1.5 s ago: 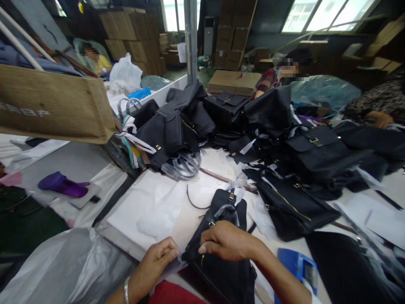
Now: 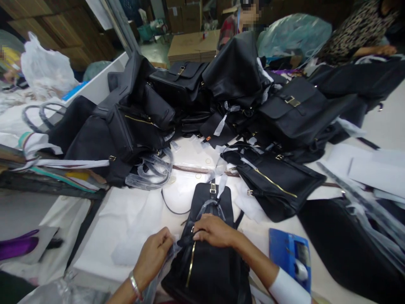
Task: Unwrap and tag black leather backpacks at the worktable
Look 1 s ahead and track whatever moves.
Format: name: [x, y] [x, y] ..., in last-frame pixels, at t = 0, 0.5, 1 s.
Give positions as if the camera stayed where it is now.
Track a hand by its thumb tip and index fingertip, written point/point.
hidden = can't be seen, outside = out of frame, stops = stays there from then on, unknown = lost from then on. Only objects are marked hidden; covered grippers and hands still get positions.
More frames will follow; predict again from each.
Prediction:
clear plastic strap sleeve: [170, 253] [183, 244] [177, 258]
black leather backpack with gold zipper: [208, 253] [214, 247] [216, 251]
left hand: [175, 236]/[172, 248] [182, 235]/[183, 240] [187, 261]/[191, 252]

